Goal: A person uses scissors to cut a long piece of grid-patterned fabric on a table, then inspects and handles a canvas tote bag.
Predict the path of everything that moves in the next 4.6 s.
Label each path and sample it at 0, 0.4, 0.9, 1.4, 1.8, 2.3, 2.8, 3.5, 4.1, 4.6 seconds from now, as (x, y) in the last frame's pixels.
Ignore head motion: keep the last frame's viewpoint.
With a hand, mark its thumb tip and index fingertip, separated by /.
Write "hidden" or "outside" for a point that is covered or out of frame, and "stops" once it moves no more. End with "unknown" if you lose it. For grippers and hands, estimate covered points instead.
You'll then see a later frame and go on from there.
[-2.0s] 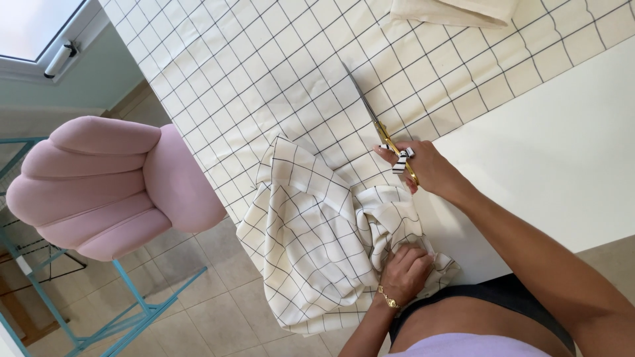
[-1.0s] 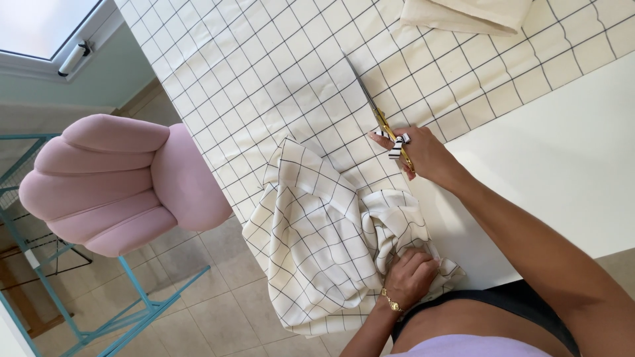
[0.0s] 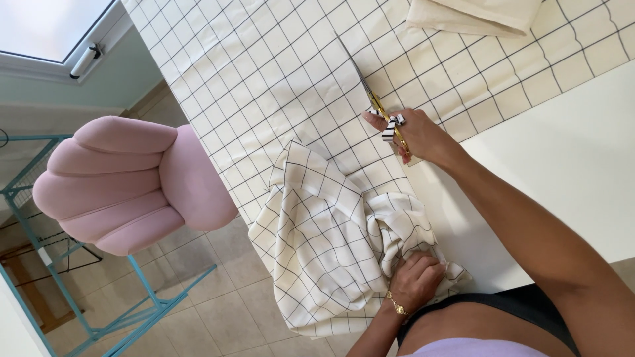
gold-handled scissors: (380, 109) (380, 109) (373, 95) (370, 91) (366, 87) (360, 74) (358, 73) (350, 57) (344, 50) (338, 41)
left hand: (442, 265)/(440, 270) (442, 266)/(441, 269) (442, 266)/(442, 269) (443, 266)/(442, 269) (442, 267)/(444, 268) (442, 267)/(444, 268) (446, 255)/(443, 254) (419, 178)/(411, 145) stops
right hand: (397, 129)/(384, 136) (399, 135)/(386, 136) (383, 122)/(383, 128) (384, 118)/(381, 120) (360, 105)/(362, 116) (345, 89)/(375, 109) (374, 99)/(374, 107) (334, 68)/(352, 94) (329, 62)/(346, 88) (321, 46)/(351, 79)

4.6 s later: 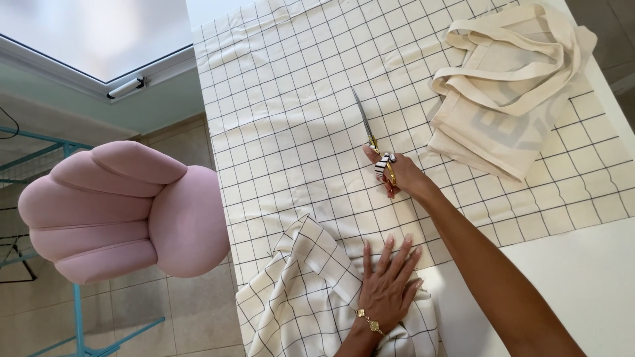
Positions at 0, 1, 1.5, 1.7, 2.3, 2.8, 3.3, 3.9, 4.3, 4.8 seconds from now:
gold-handled scissors: (375, 147) (372, 140) (365, 124) (363, 124) (360, 114) (358, 109) (356, 107) (351, 93) (353, 94) (352, 85)
left hand: (421, 279)/(421, 248) (420, 280)/(421, 249) (419, 280)/(420, 250) (419, 280)/(420, 251) (420, 280)/(420, 251) (420, 280)/(420, 251) (419, 279)/(420, 250) (419, 278)/(419, 250) (411, 262)/(416, 233) (401, 194)/(401, 164)
right hand: (361, 147)/(378, 177) (361, 148)/(375, 170) (370, 141)/(355, 138) (349, 130)/(353, 147) (349, 119)/(350, 137) (342, 108)/(359, 135) (341, 106)/(348, 131) (337, 92)/(349, 117) (338, 93)/(346, 116) (339, 82)/(356, 113)

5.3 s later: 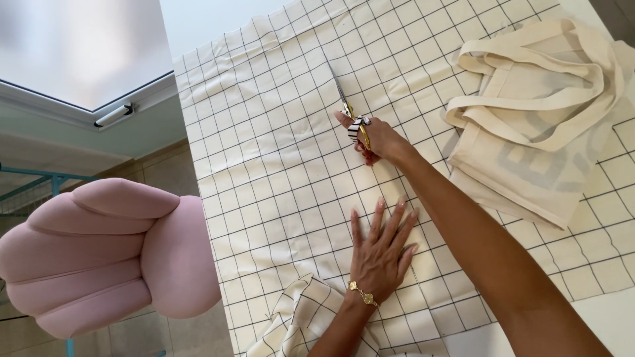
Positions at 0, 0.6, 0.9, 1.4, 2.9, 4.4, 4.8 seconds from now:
gold-handled scissors: (349, 112) (349, 108) (342, 98) (340, 98) (330, 75) (325, 59) (320, 50)
right hand: (333, 112)/(356, 144) (332, 106)/(356, 138) (336, 106)/(352, 127) (323, 99)/(339, 127) (312, 75)/(338, 105) (321, 71)/(331, 89) (315, 59)/(330, 79)

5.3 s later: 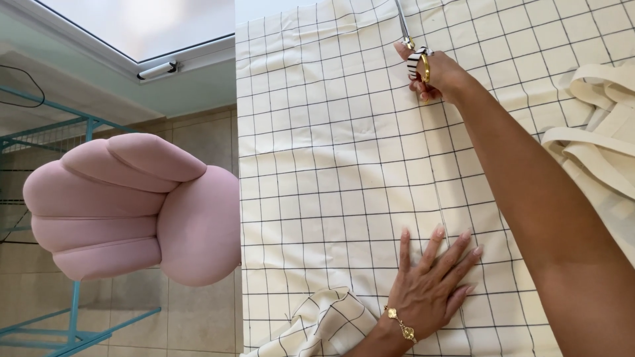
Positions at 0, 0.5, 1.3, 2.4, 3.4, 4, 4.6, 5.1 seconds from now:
gold-handled scissors: (411, 46) (409, 32) (412, 29) (415, 19) (422, 17) (425, 18) (420, 27) (316, 227)
right hand: (399, 51)/(399, 63) (391, 26)/(414, 65) (394, 27)/(418, 59) (394, 15)/(420, 45) (423, 22)/(404, 12) (415, 20)/(411, 19) (408, 27)/(396, 33) (346, 267)/(347, 244)

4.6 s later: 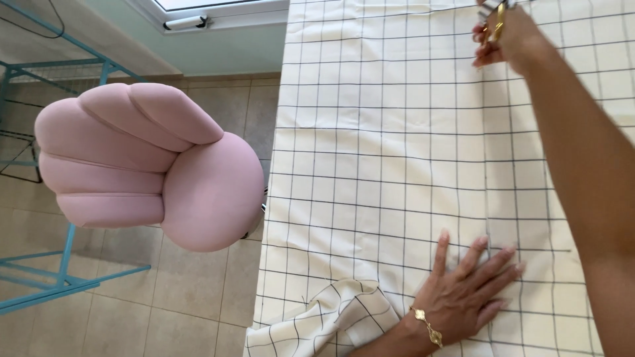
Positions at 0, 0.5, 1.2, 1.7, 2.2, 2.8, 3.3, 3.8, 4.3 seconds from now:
gold-handled scissors: (496, 16) (345, 209) (361, 223) stops
rectangular grid-patterned fabric piece: (526, 159) (526, 159) (526, 159) (614, 138) (603, 166) (600, 186) (627, 185) outside outside
left hand: (506, 305)/(524, 264) (498, 298)/(515, 263) outside (577, 343)/(584, 336) (551, 355)/(574, 356) outside (541, 353)/(557, 349) outside outside
right hand: (485, 13)/(468, 19) (368, 254)/(373, 231) outside outside outside outside outside outside outside

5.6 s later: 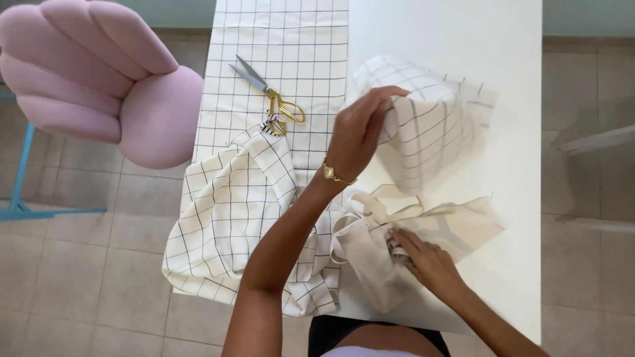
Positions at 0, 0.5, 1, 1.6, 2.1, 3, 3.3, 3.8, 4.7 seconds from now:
cream canvas tote bag: (412, 243) (428, 262) outside outside outside outside outside outside outside
pink tape measure with blue center: (399, 250) (479, 266) outside outside outside outside outside outside outside
rectangular grid-patterned fabric piece: (422, 119) (426, 189) outside outside outside outside outside hidden hidden
left hand: (384, 103)/(404, 96) (437, 168)/(453, 153) outside outside outside outside outside outside (464, 76)/(447, 88)
right hand: (404, 262)/(393, 234) (472, 271)/(473, 258) outside outside outside outside outside outside outside

